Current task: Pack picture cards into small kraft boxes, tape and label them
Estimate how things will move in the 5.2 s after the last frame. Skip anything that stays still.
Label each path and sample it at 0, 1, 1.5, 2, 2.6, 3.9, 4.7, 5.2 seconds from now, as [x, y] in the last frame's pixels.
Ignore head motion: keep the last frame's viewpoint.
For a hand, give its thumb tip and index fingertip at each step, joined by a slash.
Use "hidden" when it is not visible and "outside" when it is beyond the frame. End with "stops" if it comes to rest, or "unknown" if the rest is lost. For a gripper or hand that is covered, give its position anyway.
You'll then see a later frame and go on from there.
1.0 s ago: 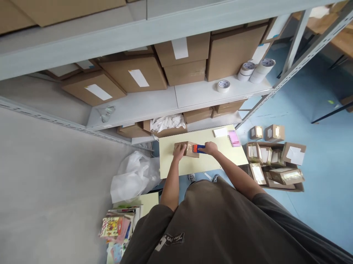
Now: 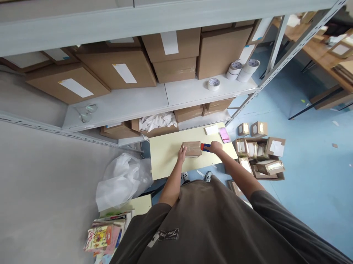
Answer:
small kraft box: [191, 149] [193, 136] [193, 139] stops
orange and blue tape dispenser: [206, 147] [213, 151] stops
white label: hidden hidden hidden hidden [208, 129] [188, 133] [183, 134] [181, 133]
right hand: [206, 147]/[212, 146] [199, 140]/[201, 138] unknown

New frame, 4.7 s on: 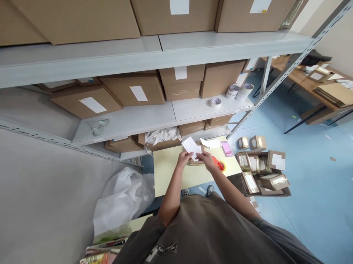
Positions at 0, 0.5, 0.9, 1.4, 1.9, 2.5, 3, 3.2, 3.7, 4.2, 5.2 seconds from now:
white label: [191, 147] [189, 146] [195, 144] [217, 150] [187, 143] [152, 162] [150, 159] [165, 154] [199, 152] [199, 152] hidden
label backing paper: hidden hidden hidden hidden [218, 148] [167, 138] hidden hidden hidden hidden hidden
left hand: [193, 151]/[192, 151] [193, 151]/[191, 151] [199, 151]/[195, 148] [219, 152]/[216, 151] [181, 145]/[182, 147] [151, 161]/[154, 161] [153, 161]/[156, 160] [171, 160]/[172, 160] [197, 158]/[196, 162] [197, 158]/[198, 161] unknown
right hand: [197, 153]/[198, 155] [201, 155]/[200, 155] [206, 153]/[205, 156] [219, 152]/[217, 153] [224, 150]/[224, 152] [163, 141]/[168, 142] unknown

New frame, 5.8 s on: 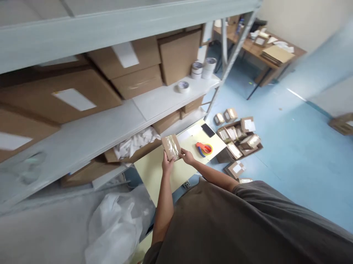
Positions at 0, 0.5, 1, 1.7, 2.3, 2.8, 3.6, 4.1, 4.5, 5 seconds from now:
small kraft box: [172, 147] [214, 133] [235, 126] stops
orange and blue tape dispenser: [203, 149] [203, 149] [203, 149] [203, 149] [203, 149] [203, 148] [202, 145] [196, 140] [190, 139] [188, 140]
left hand: [175, 157]/[164, 150] [223, 138]/[216, 128] [251, 124]/[241, 118] [217, 123]/[213, 117] [172, 142]/[166, 137] [192, 151]/[188, 146] [193, 150]/[190, 146] [187, 140]/[186, 137] [180, 144]/[178, 140] [181, 146]/[181, 144]
right hand: [180, 155]/[179, 153] [229, 138]/[229, 135] [267, 123]/[267, 121] [228, 120]/[226, 116] [186, 136]/[183, 129] [203, 148]/[204, 145] [207, 150]/[204, 144] [200, 147]/[199, 141] [194, 148]/[194, 140] [193, 149]/[191, 141]

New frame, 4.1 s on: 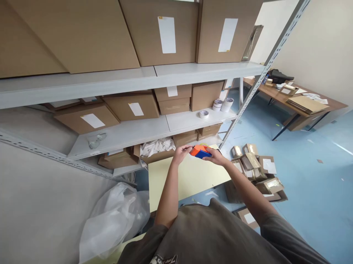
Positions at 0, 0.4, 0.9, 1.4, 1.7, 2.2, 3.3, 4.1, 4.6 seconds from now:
orange and blue tape dispenser: [201, 152] [195, 149] [194, 148] [195, 148] [194, 148] [189, 145] [188, 119] stops
left hand: [192, 148]/[193, 147] [186, 149]/[186, 147] [186, 150]/[187, 149] [181, 146]/[184, 149] [178, 145]/[182, 147] [171, 144]/[174, 143] [180, 143]/[179, 138] [209, 151]/[208, 147] [204, 151]/[203, 147]
right hand: [202, 158]/[203, 154] [197, 157]/[198, 151] [195, 156]/[196, 151] [197, 156]/[198, 153] [196, 154]/[198, 151] [191, 150]/[191, 146] [200, 130]/[199, 124] [221, 154]/[223, 150] [220, 151]/[221, 147]

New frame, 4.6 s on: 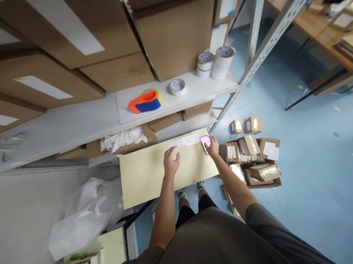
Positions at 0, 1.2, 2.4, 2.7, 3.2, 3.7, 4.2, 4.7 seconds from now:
colorful picture card pack: hidden outside outside outside outside [131, 188] [123, 175] [125, 174]
left hand: [178, 152]/[177, 146] outside outside outside outside [132, 195]/[131, 180] [133, 183]/[133, 167] [118, 181]/[123, 160]
right hand: [206, 143]/[209, 136] [103, 229]/[93, 221] outside outside outside/[76, 253] [141, 192]/[145, 178] [127, 188]/[130, 175] [128, 186]/[135, 169]

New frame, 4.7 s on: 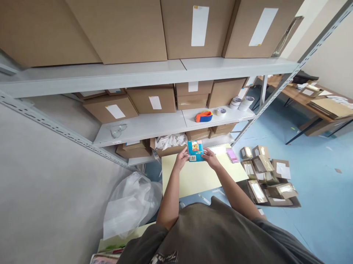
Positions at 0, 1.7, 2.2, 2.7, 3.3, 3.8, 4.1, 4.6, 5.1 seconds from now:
orange and blue tape dispenser: [204, 117] [204, 117] [204, 117] [204, 117] [204, 117] [204, 119] [211, 133] [220, 161] [224, 164]
colorful picture card pack: [195, 150] [187, 165] [169, 163] [166, 163] stops
left hand: [191, 154]/[188, 145] [185, 169]/[182, 168] [168, 165]/[167, 162] [173, 160]/[171, 153] [202, 137]/[201, 130] [193, 147]/[191, 141] [192, 149]/[191, 142] [196, 163]/[195, 157] [207, 167]/[206, 160]
right hand: [201, 155]/[200, 149] [193, 164]/[193, 164] [172, 163]/[172, 162] [194, 151]/[193, 148] [211, 123]/[208, 117] [207, 123]/[204, 120] [214, 140]/[212, 137] [225, 167]/[221, 164] [224, 165]/[222, 161]

